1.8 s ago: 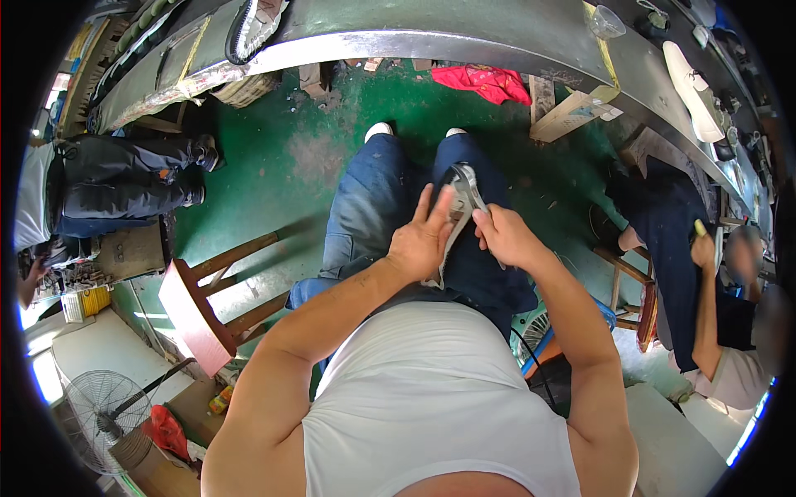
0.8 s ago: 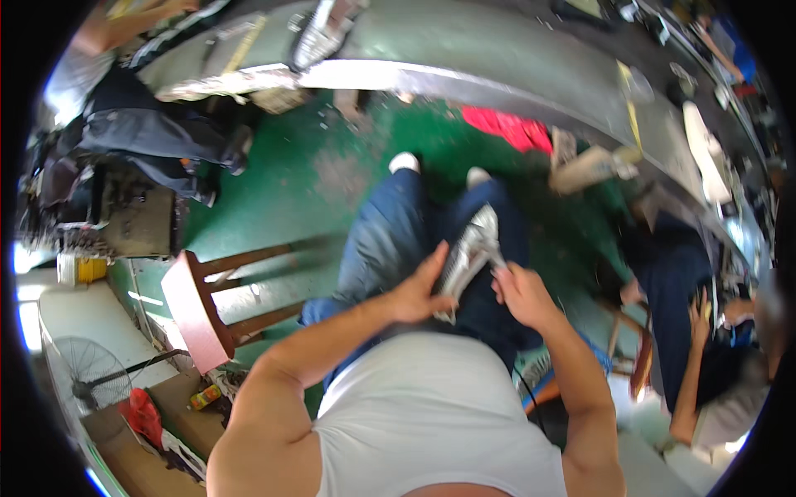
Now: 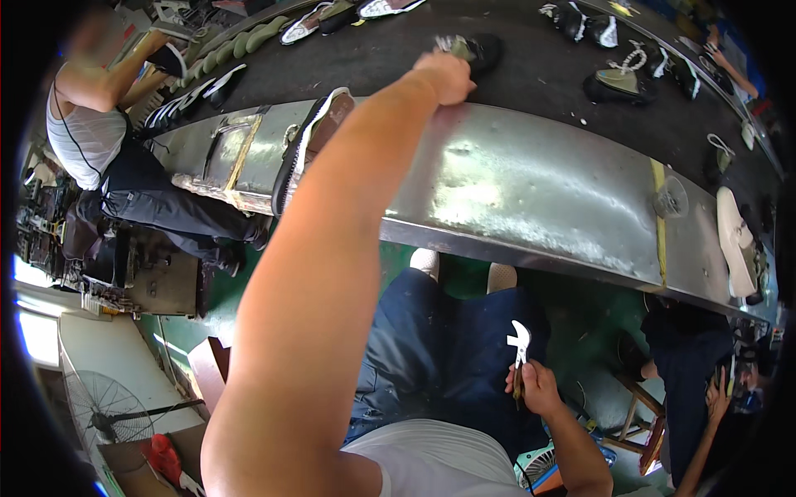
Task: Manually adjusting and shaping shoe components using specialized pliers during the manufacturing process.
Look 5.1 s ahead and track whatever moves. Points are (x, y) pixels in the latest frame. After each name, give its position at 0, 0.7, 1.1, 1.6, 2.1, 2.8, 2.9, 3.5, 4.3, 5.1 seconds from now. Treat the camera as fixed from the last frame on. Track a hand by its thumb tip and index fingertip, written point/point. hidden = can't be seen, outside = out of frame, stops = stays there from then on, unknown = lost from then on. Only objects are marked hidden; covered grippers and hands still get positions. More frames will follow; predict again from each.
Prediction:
metal lasting pliers: (519, 354) (520, 334) (514, 333) (508, 333) (506, 330) (505, 333) (501, 339) (538, 374) (502, 403) (481, 379)
black and olive shoe: (470, 55) (489, 68) (489, 68) (489, 68) (489, 68) (489, 68) (489, 68) hidden hidden hidden
black and olive shoe: (311, 139) (311, 139) (311, 139) (311, 139) (311, 139) (311, 139) (318, 150) (465, 385) (457, 379) (451, 371)
left hand: (470, 86)/(459, 73) (334, 155)/(347, 143) (337, 147)/(354, 99) (357, 172)/(377, 147) (323, 203)/(335, 195) (268, 212)/(260, 181) (293, 168)/(268, 138) (446, 406)/(438, 380) (471, 368)/(471, 326) (451, 349)/(458, 322)
right hand: (526, 362)/(512, 373) (530, 335)/(513, 351) (521, 333)/(505, 346) (516, 332)/(501, 347) (514, 329)/(500, 345) (512, 336)/(499, 351) (510, 341)/(497, 357) (520, 384)/(524, 380) (498, 429)/(498, 414) (473, 397)/(475, 395)

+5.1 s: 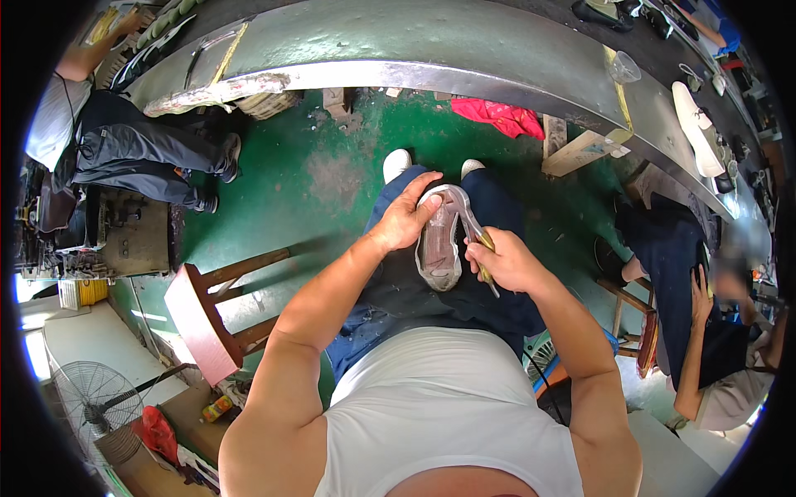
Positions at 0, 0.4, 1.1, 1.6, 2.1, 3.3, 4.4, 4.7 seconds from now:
metal lasting pliers: (474, 230) (470, 232) (492, 235) (487, 205) (510, 208) (472, 276) (497, 235) (491, 236)
black and olive shoe: (439, 236) (439, 240) (457, 276) (460, 255) (459, 245) (470, 240) (472, 237) (466, 242)
left hand: (439, 200)/(441, 179) (442, 197)/(443, 176) (456, 309)/(458, 251) (463, 283)/(453, 225) (459, 228)/(455, 223) (434, 226)/(449, 227) (461, 265)/(475, 234) (449, 260)/(438, 228)
right hand: (469, 249)/(470, 250) (480, 253)/(486, 241) (483, 262)/(482, 243) (475, 230)/(474, 220) (481, 228)/(487, 224) (485, 293)/(490, 284) (501, 250)/(512, 251) (495, 258)/(504, 260)

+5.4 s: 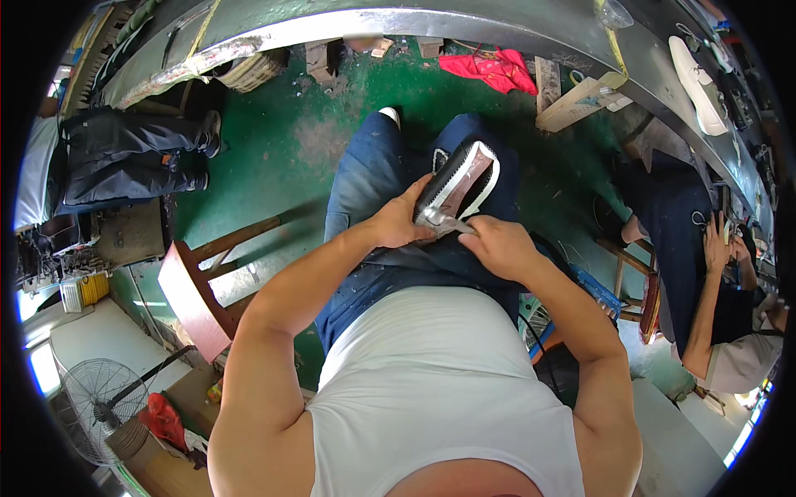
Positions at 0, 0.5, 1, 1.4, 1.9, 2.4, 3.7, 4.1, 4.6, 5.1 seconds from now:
metal lasting pliers: (454, 225) (530, 213) (489, 217) (486, 198) (485, 206) (470, 205) (490, 181) (477, 233) (479, 251) (499, 215)
black and olive shoe: (456, 186) (451, 133) (453, 199) (451, 201) (458, 196) (445, 195) (458, 199) (457, 200) (466, 197) (459, 198)
left hand: (433, 236)/(430, 179) (459, 116)/(434, 75) (433, 165)/(451, 173) (436, 170)/(445, 173) (447, 189)/(444, 187) (439, 171)/(447, 169) (472, 191)/(455, 180) (473, 184)/(462, 177) (465, 210)/(445, 168) (446, 232)/(426, 187)
right hand: (466, 241)/(477, 232) (525, 230)/(519, 230) (496, 247)/(496, 243) (501, 232)/(499, 222) (498, 240)/(494, 234) (472, 226)/(480, 226) (499, 188)/(507, 208) (492, 250)/(496, 233) (493, 265)/(505, 260) (512, 234)/(515, 250)

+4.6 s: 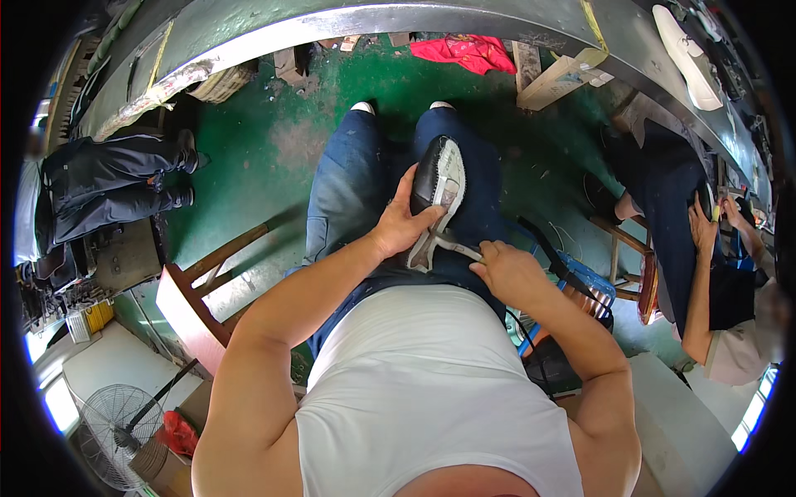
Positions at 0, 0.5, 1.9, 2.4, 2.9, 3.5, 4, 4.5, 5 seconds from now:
metal lasting pliers: (460, 250) (477, 213) outside outside outside outside outside stops
black and olive shoe: (435, 201) (431, 200) outside outside outside stops
left hand: (441, 210)/(418, 167) (425, 232)/(400, 188) outside outside outside (322, 220)/(305, 196) (341, 231)/(320, 202) (343, 239)/(318, 213) (349, 235)/(325, 208)
right hand: (474, 265)/(487, 257) (490, 233)/(496, 248) (538, 10)/outside (539, 12)/outside (538, 5)/outside (584, 226)/(599, 212) (590, 278)/(605, 274) (513, 253)/(522, 226) (510, 260)/(517, 254)

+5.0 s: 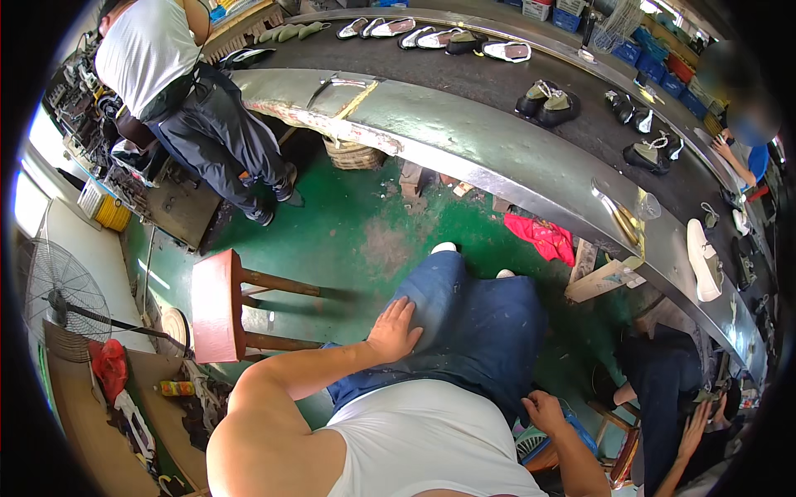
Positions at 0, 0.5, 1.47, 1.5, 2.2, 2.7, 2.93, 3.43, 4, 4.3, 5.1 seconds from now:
black shoe with white edging and brown insole: (394, 27) (394, 27) (394, 27) (394, 27) (394, 27) (394, 27) (394, 27) (394, 27) (394, 27) (394, 27) (409, 68)
black shoe with white edging and brown insole: (372, 27) (372, 27) (372, 27) (372, 27) (372, 27) (372, 27) (372, 27) (372, 27) (372, 27) (372, 27) (376, 53)
left hand: (419, 331)/(410, 303) (417, 331)/(410, 303) (409, 329)/(403, 301) (408, 330)/(403, 301) (409, 323)/(407, 293) (435, 346)/(440, 333) (424, 319)/(427, 305) (432, 90)/(427, 87) (386, 38)/(366, 39) (381, 30)/(359, 30) (387, 87)/(376, 89)
right hand: (524, 401)/(530, 399) (548, 409)/(559, 403) (572, 467)/(568, 478) (572, 467)/(567, 478) (557, 486)/outside (552, 494)/outside outside (566, 434)/(566, 445) (536, 303)/(535, 315) (524, 250)/(523, 263) outside

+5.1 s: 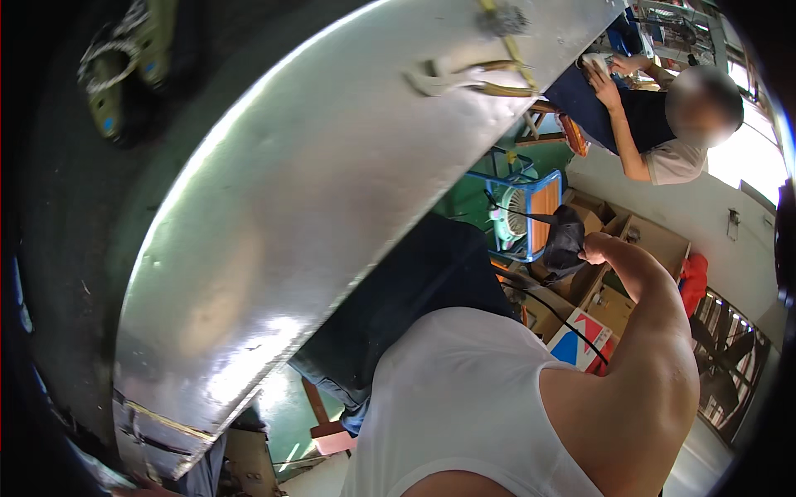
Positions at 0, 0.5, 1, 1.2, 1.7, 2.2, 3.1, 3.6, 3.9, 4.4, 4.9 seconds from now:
metal lasting pliers: (470, 80) (470, 80) (470, 80) (470, 80) (504, 128) (433, 273) (417, 269) (451, 287) (440, 278) (466, 288) (471, 273)
black shoe with white edging and brown insole: (68, 361) (166, 386) (244, 404) (240, 395) (363, 386) (433, 303) (427, 294) (428, 303) (426, 301) (427, 297) (423, 269)
black shoe with white edging and brown insole: hidden (101, 400) (143, 385) (147, 368) stops
black bag with strap: (563, 242) (556, 211) (565, 285) stops
left hand: (93, 368)/(89, 361) (188, 447)/(175, 441) (240, 409)/(232, 417) (224, 380)/(173, 402) (345, 384)/(284, 371) (432, 304)/(399, 286) (415, 291)/(385, 279) (409, 305)/(380, 292) (406, 301)/(382, 288) (410, 294)/(388, 281) (433, 291)/(400, 267)
right hand: (581, 256)/(590, 251) (567, 217)/(575, 220) (537, 193)/(547, 180) (517, 128)/(523, 109) (487, 120)/(476, 112) (438, 285)/(425, 268) (420, 274)/(414, 260) (461, 292)/(454, 289) (448, 282)/(442, 274) (478, 287)/(473, 280) (486, 269)/(470, 259)

